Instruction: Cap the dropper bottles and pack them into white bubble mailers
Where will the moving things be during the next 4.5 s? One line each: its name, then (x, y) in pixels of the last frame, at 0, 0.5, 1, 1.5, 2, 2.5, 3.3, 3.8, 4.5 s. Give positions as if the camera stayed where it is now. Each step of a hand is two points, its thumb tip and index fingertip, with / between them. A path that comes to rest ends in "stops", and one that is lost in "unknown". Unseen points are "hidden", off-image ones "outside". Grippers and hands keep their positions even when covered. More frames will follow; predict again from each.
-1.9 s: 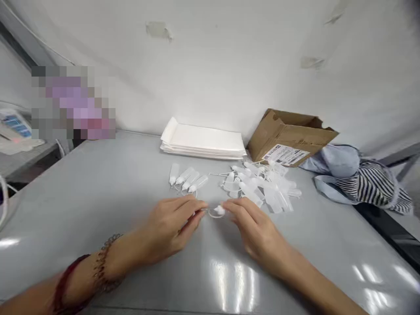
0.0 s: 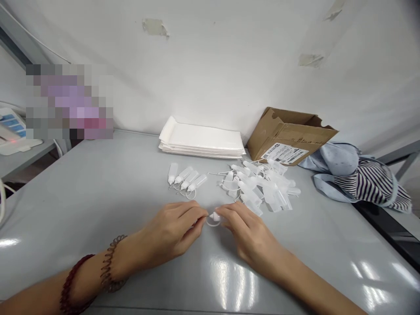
translucent dropper bottle with white cap: (220, 217) (223, 214) (222, 218) (217, 200) (206, 187) stops
translucent dropper bottle with white cap: hidden hidden hidden hidden (264, 185) (238, 208) (235, 217) (231, 222) (229, 224)
left hand: (202, 218)/(208, 220) (203, 213)/(207, 216) (203, 220)/(206, 224) (197, 205)/(196, 211) (192, 196)/(178, 211) (199, 200)/(205, 191) (202, 210)/(207, 215) (204, 218)/(211, 222) (202, 221)/(210, 226)
right hand: (235, 222)/(214, 214) (235, 218)/(217, 211) (234, 222)/(214, 216) (239, 203)/(231, 195) (260, 183)/(256, 181) (242, 205)/(225, 200) (236, 211)/(218, 214) (231, 216)/(222, 231) (228, 218)/(217, 229)

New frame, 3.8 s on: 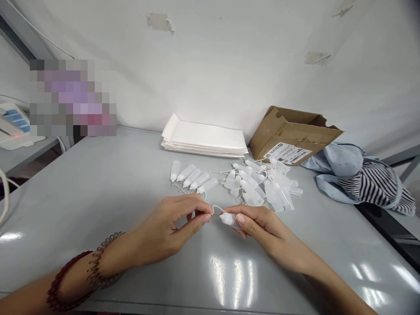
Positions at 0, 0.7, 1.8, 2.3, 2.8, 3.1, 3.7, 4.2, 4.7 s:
translucent dropper bottle with white cap: (234, 220) (232, 223) (225, 225) (230, 222) (227, 223) (227, 224) (224, 227) (225, 227) (228, 224)
left hand: (206, 216)/(214, 220) (205, 219)/(213, 224) (204, 223)/(214, 228) (206, 223)/(214, 223) (205, 221)/(211, 226) (206, 223)/(211, 227) (206, 225)/(212, 231) (211, 227)/(213, 230) (208, 221)/(211, 224)
right hand: (234, 214)/(224, 230) (231, 217)/(219, 228) (223, 220)/(217, 237) (229, 217)/(217, 220) (227, 220)/(216, 216) (226, 223)/(214, 218) (222, 227)/(211, 221) (225, 227)/(210, 224) (227, 221)/(216, 223)

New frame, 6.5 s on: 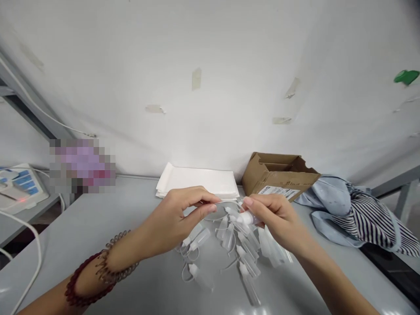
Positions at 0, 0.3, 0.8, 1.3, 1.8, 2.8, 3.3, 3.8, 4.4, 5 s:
translucent dropper bottle with white cap: (252, 218) (253, 172) (252, 178) (254, 178) (254, 178) (248, 186) (245, 195) (225, 243) (201, 233) (200, 230)
left hand: (215, 205)/(224, 208) (223, 166)/(221, 172) (226, 176)/(231, 181) (229, 180)/(234, 183) (229, 180)/(234, 183) (227, 187)/(230, 193) (225, 198)/(227, 203) (207, 244)/(212, 252) (183, 241)/(184, 249) (185, 242)/(182, 254)
right hand: (244, 198)/(256, 223) (254, 154)/(260, 181) (256, 159)/(259, 185) (260, 159)/(256, 183) (257, 159)/(260, 186) (251, 168)/(267, 194) (245, 175)/(269, 199) (221, 221)/(236, 246) (240, 226)/(235, 222) (243, 228)/(239, 219)

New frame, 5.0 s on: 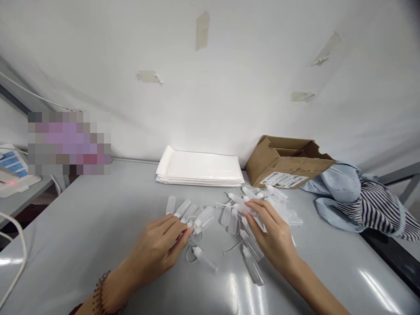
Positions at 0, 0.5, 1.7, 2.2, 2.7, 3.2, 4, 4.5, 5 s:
translucent dropper bottle with white cap: (247, 209) (229, 233) (226, 237) (226, 237) (226, 240) (224, 243) (223, 247) (225, 243) (224, 248)
left hand: (188, 228)/(185, 239) (192, 232)/(201, 219) (197, 245)/(205, 246) (198, 244)/(205, 246) (197, 245)/(205, 246) (196, 246)/(205, 248) (198, 250)/(208, 251) (197, 245)/(205, 247) (197, 250)/(207, 253)
right hand: (249, 214)/(244, 205) (233, 231)/(229, 228) (233, 231)/(228, 230) (232, 232)/(228, 230) (232, 238)/(227, 236) (230, 243)/(223, 241) (228, 245)/(220, 244) (230, 241)/(224, 242) (228, 245)/(221, 246)

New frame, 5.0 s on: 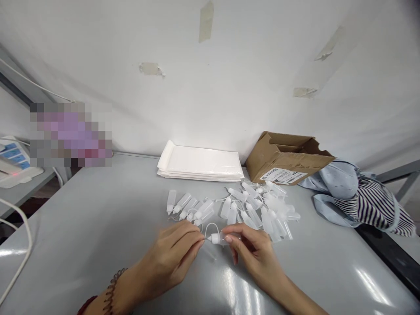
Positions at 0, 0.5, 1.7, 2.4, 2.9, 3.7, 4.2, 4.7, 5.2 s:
translucent dropper bottle with white cap: (223, 238) (221, 239) (210, 234) stops
translucent dropper bottle with white cap: hidden hidden (240, 210) (243, 208) (232, 244) (232, 230) (230, 232) (230, 233) (227, 236)
left hand: (197, 240)/(207, 243) (199, 242)/(204, 247) (197, 230)/(186, 244) (195, 230)/(191, 240) (197, 234)/(202, 210) (200, 239)/(207, 241) stops
right hand: (227, 236)/(220, 237) (223, 234)/(219, 238) (231, 223)/(225, 223) (248, 213)/(242, 209) (233, 228)/(226, 230) (235, 228)/(232, 223) (233, 229)/(229, 225) (233, 233)/(230, 227) (230, 236)/(227, 232)

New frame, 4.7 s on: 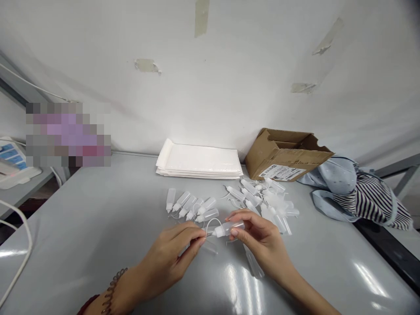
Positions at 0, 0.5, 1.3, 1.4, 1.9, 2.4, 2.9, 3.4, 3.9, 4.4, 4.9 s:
translucent dropper bottle with white cap: (229, 229) (227, 232) (228, 231) (228, 231) (227, 234) (229, 231) (228, 237) (226, 238) (217, 225) (212, 226) (212, 226)
translucent dropper bottle with white cap: (253, 261) (253, 261) (253, 261) (253, 261) (253, 261) (253, 261) (253, 261) (253, 261) (253, 261) (251, 254) (249, 253)
left hand: (199, 238)/(208, 240) (200, 237)/(207, 237) (199, 237)/(204, 236) (200, 238)/(205, 238) (200, 243)/(208, 246) (200, 238)/(205, 237) (201, 242)/(209, 245) (200, 242)/(208, 247) (194, 225)/(199, 229) (198, 236)/(194, 233) (202, 241)/(199, 238)
right hand: (232, 229)/(229, 224) (230, 233)/(226, 229) (231, 229)/(227, 227) (231, 228)/(227, 226) (232, 230)/(227, 228) (234, 227)/(231, 225) (238, 228)/(226, 233) (236, 234)/(221, 233) (237, 229)/(232, 218) (250, 256)/(252, 249) (240, 252)/(242, 252)

